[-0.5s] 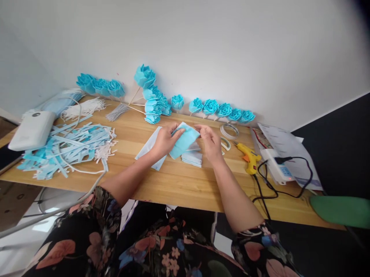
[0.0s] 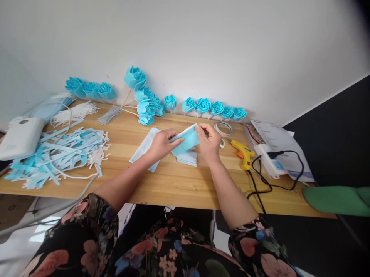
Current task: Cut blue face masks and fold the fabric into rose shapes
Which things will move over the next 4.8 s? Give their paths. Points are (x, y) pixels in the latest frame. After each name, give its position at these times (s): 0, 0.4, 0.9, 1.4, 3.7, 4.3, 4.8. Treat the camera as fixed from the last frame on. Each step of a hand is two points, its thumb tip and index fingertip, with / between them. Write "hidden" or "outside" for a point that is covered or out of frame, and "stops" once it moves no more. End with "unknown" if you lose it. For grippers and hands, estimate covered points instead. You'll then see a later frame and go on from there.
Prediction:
blue face mask fabric: (186, 140) (187, 136) (189, 137) (189, 135) (169, 131) stops
left hand: (183, 139)/(177, 143) (180, 135)/(176, 138) (181, 137)/(175, 139) (179, 132)/(174, 134) (167, 120)/(170, 122) (166, 120)/(167, 122) (162, 121)/(162, 127)
right hand: (197, 127)/(195, 129) (203, 125)/(200, 127) (203, 124)/(202, 127) (207, 122)/(205, 128) unknown

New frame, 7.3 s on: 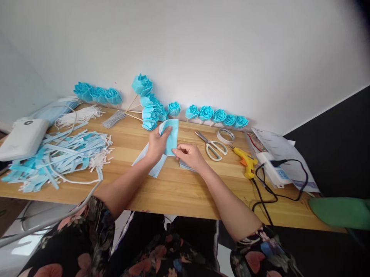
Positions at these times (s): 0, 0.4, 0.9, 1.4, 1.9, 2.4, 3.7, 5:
blue face mask fabric: (171, 136) (161, 130) (161, 130) (157, 127) (150, 123) (155, 126) (162, 130) (159, 129)
white-handled scissors: (212, 145) (212, 145) (208, 146) (177, 146) (164, 153) (169, 155) (167, 150) (165, 152)
left hand: (172, 127)/(170, 132) (162, 120)/(161, 123) (161, 119)/(161, 123) (156, 116)/(157, 120) (147, 112)/(149, 117) (151, 115)/(154, 119) (158, 120)/(161, 124) (156, 118)/(158, 120)
right hand: (172, 150)/(178, 159) (201, 138)/(201, 142) (209, 147)/(211, 140) (212, 134)/(190, 141) (190, 156)/(176, 163) (184, 155)/(171, 160) (183, 154)/(171, 155) (185, 153)/(167, 151)

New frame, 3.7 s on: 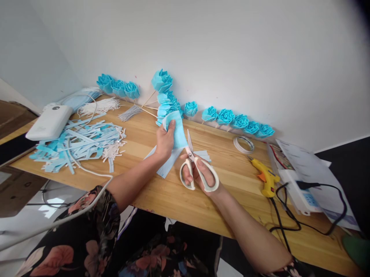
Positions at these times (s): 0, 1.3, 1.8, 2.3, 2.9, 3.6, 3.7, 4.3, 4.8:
blue face mask fabric: (176, 129) (174, 128) (179, 132) (181, 133) (180, 132) (181, 130) (180, 130) (177, 129) (184, 134)
left hand: (175, 119)/(176, 123) (172, 117)/(174, 119) (179, 122)/(180, 122) (181, 124)/(181, 124) (180, 123)/(180, 123) (182, 121)/(182, 123) (180, 120)/(181, 123) (177, 118)/(178, 119) (184, 125)/(185, 128)
right hand: (197, 159)/(183, 158) (200, 159)/(180, 153) (200, 158)/(184, 148) (202, 157)/(186, 148) (200, 158)/(188, 142) (197, 157)/(192, 140) (196, 158)/(192, 140) (203, 158)/(186, 151) (205, 157)/(187, 147)

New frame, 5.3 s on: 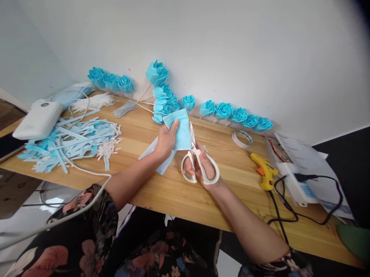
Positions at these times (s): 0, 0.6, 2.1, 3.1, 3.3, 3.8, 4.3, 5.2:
blue face mask fabric: (180, 129) (179, 128) (184, 133) (182, 132) (181, 132) (181, 131) (184, 135) (186, 137)
left hand: (180, 119)/(181, 121) (179, 118)/(179, 120) (184, 123)/(185, 129) (184, 122)/(184, 126) (184, 121)/(183, 123) (183, 121)/(183, 123) (188, 126)/(186, 131) (191, 128)/(188, 133)
right hand: (203, 151)/(186, 139) (198, 152)/(188, 136) (206, 148)/(186, 142) (201, 149)/(190, 137) (203, 148)/(185, 145) (203, 148)/(185, 143) (205, 148)/(188, 143) (205, 147)/(195, 133)

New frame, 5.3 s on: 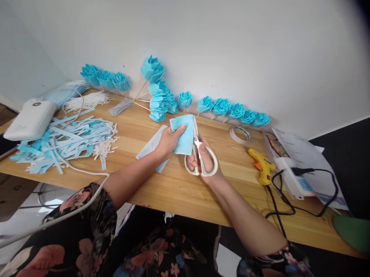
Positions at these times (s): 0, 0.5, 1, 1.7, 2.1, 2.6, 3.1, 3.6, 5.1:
white-handled scissors: (199, 148) (196, 149) (201, 148) (200, 147) (200, 148) (199, 148) (203, 146) (203, 146) (224, 144)
left hand: (188, 124)/(185, 129) (182, 119)/(182, 122) (191, 127)/(189, 134) (192, 127)/(188, 134) (187, 123)/(185, 129) (185, 122)/(184, 127) (193, 129)/(191, 135) (192, 128)/(189, 133) (184, 120)/(183, 119)
right hand: (202, 143)/(192, 130) (204, 143)/(186, 138) (207, 141)/(189, 134) (205, 142)/(194, 129) (209, 140)/(190, 133) (207, 142)/(188, 135) (211, 140)/(193, 132) (208, 141)/(195, 132) (225, 140)/(224, 132)

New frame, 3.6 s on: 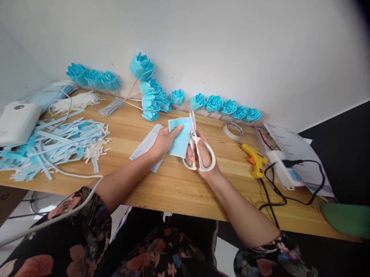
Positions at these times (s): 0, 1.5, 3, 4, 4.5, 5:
blue face mask fabric: (180, 137) (174, 128) (165, 128) stops
white-handled scissors: (196, 143) (218, 143) hidden (234, 140) stops
small pale blue fabric piece: hidden (192, 147) (197, 137) (190, 156) hidden hidden
stack of pale blue fabric pieces: hidden (193, 160) (193, 160) (193, 160) (188, 142) (188, 140)
left hand: (185, 126)/(183, 131) (176, 118)/(176, 117) (188, 131)/(188, 123) (191, 142)/(191, 132) (185, 143)/(193, 129) (186, 143)/(190, 125)
right hand: (200, 138)/(188, 129) (219, 136)/(217, 129) (204, 139)/(204, 140) (196, 156)/(196, 157) (188, 147)/(188, 137) (188, 144)/(188, 142)

